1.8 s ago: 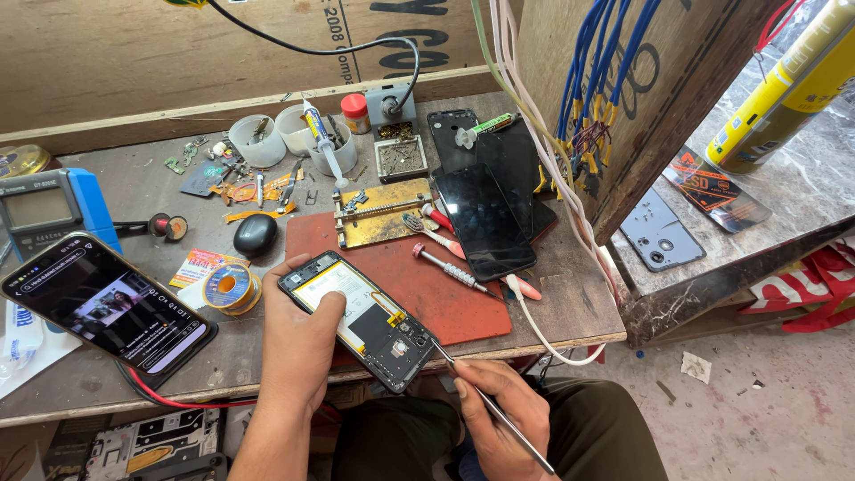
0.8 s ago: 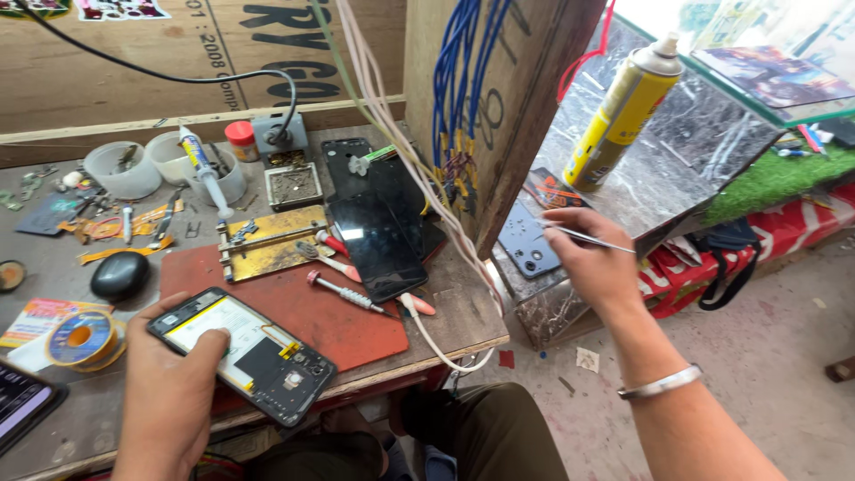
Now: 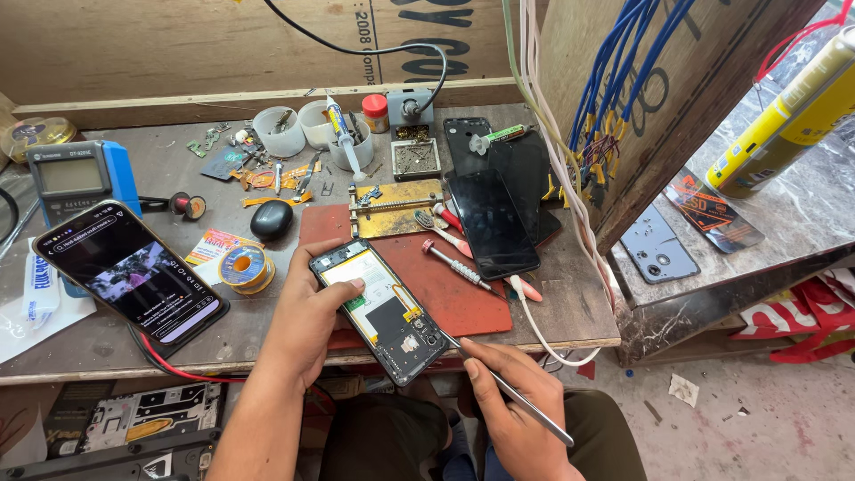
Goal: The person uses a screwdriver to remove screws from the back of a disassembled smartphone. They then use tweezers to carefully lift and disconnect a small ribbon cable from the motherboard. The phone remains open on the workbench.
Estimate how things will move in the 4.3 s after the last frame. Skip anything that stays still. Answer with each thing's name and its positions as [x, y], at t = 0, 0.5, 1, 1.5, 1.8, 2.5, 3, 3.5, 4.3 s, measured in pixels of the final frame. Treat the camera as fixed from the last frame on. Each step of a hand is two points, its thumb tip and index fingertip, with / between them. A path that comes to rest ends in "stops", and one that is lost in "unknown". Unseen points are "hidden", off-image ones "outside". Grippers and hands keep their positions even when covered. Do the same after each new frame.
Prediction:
long metal tweezers: [509, 389] [508, 386] [509, 370] [479, 403] [498, 396] [502, 385] [480, 403] [572, 389] [722, 334]
right hand: [471, 364]/[469, 341] [468, 364]/[463, 343] [466, 358]/[457, 338] [450, 373]/[450, 352] [459, 365]/[459, 344] [461, 360]/[458, 335] [446, 364]/[448, 343] [534, 343]/[532, 325] [675, 306]/[670, 294]

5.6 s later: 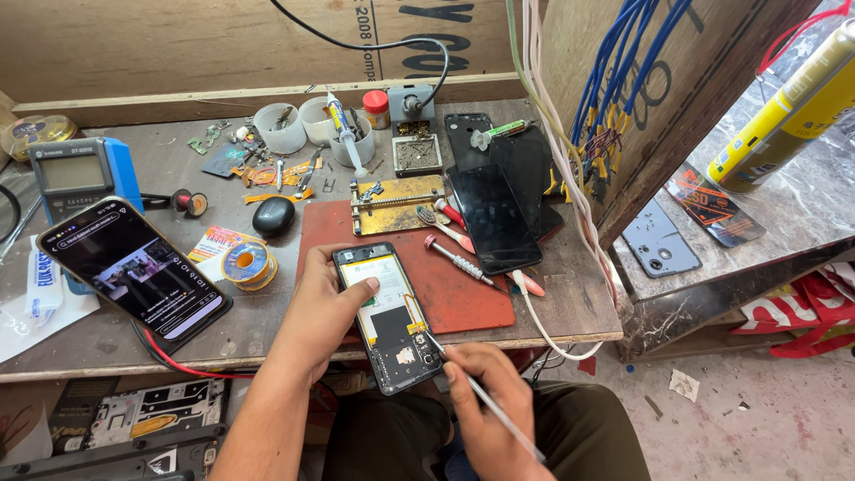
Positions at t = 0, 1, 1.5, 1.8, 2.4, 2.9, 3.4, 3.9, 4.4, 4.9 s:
long metal tweezers: [485, 397] [508, 383] [495, 382] [498, 381] [480, 390] [486, 389] [471, 399] [484, 387] [494, 385] [491, 381]
right hand: [448, 363]/[450, 351] [467, 359]/[468, 346] [452, 361]/[455, 342] [452, 360]/[454, 340] [447, 370]/[449, 351] [446, 364]/[451, 348] [438, 374]/[443, 361] [445, 361]/[447, 344] [456, 364]/[455, 344] [452, 363]/[451, 342]

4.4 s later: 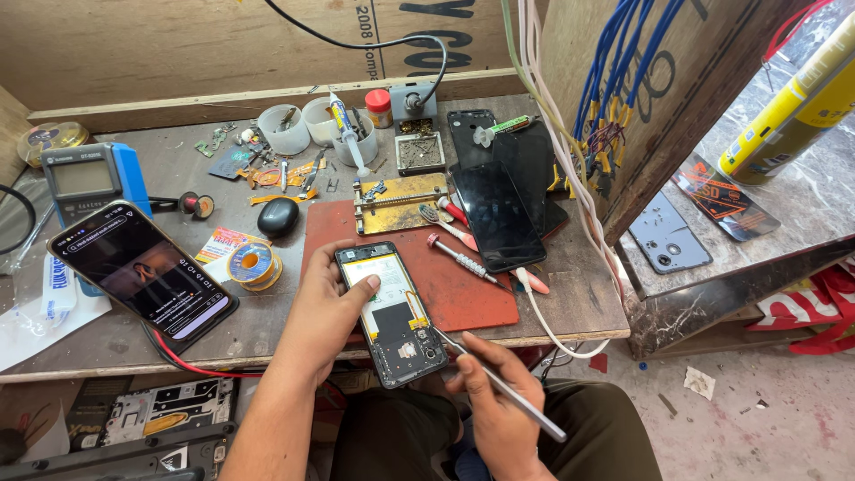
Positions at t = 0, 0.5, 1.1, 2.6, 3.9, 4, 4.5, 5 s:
long metal tweezers: [500, 383] [497, 379] [495, 381] [522, 383] [640, 362] [576, 390] [500, 403] [491, 397]
right hand: [461, 362]/[460, 342] [457, 361]/[456, 340] [453, 361]/[453, 341] [488, 359]/[483, 335] [594, 346]/[583, 322] [527, 377]/[519, 351] [452, 390]/[444, 369] [442, 385]/[434, 367]

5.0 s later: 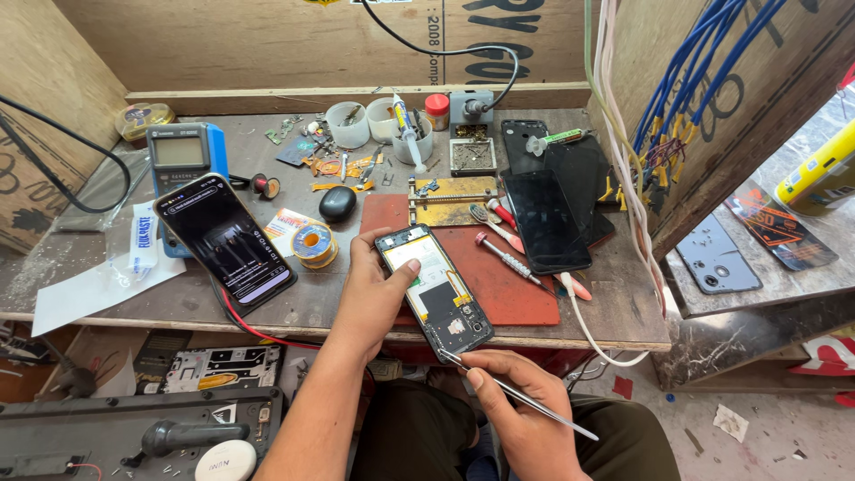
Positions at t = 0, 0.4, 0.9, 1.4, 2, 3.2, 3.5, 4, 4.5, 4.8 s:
opened smartphone with exposed battery: [433, 294] [427, 285] [419, 287] stops
long metal tweezers: [520, 395] [522, 394] [534, 397] [517, 414] [543, 394] [527, 352] [527, 411] [541, 386] [554, 387] [551, 380]
left hand: [415, 264]/[393, 231] [407, 260]/[375, 235] [405, 267]/[357, 250] [405, 268]/[369, 243] stops
right hand: [474, 378]/[466, 360] [475, 366]/[474, 348] [487, 365]/[485, 346] [477, 374]/[479, 354] [494, 366]/[490, 351] [463, 328]/[471, 327] [469, 356]/[475, 354] [503, 352]/[477, 343] [518, 357]/[501, 339] [499, 360]/[494, 350]

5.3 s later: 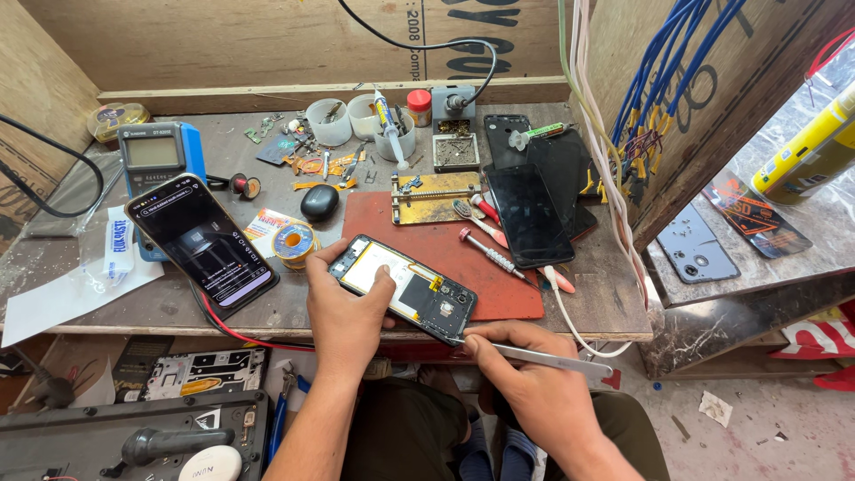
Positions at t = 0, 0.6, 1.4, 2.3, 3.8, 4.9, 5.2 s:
long metal tweezers: [533, 357] [507, 401] [536, 371] [532, 371] [513, 388] [812, 273] [621, 400]
right hand: [472, 344]/[468, 341] [464, 360]/[469, 346] [485, 344]/[489, 332] [473, 348]/[474, 347] [471, 356]/[476, 348] [732, 251]/[738, 240] [560, 373]/[558, 348]

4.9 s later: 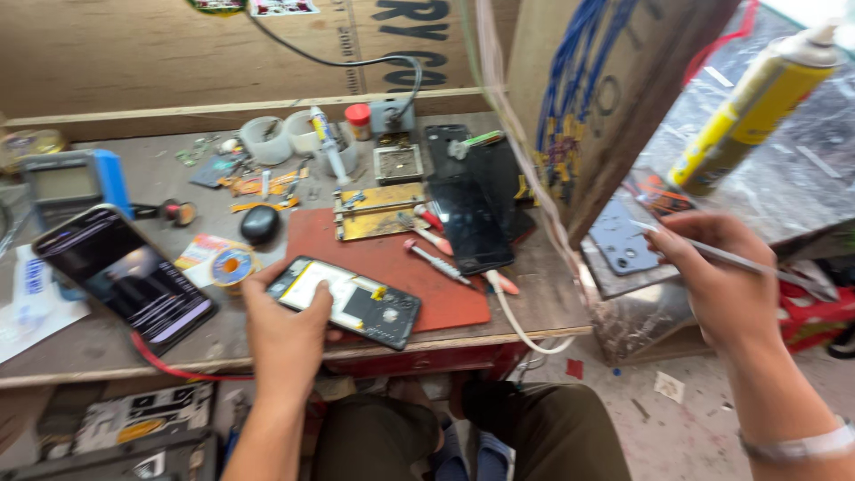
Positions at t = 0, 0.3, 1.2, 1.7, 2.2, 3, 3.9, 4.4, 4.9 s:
long metal tweezers: [724, 255] [571, 391] [473, 344] [469, 350] [463, 408] [479, 389] [479, 376] stops
right hand: [657, 241]/[661, 231] [513, 372]/[511, 348] [425, 350]/[425, 349] [424, 350]/[427, 346] [416, 363]/[426, 357] [431, 352]/[434, 339] [433, 343]/[436, 330] stops

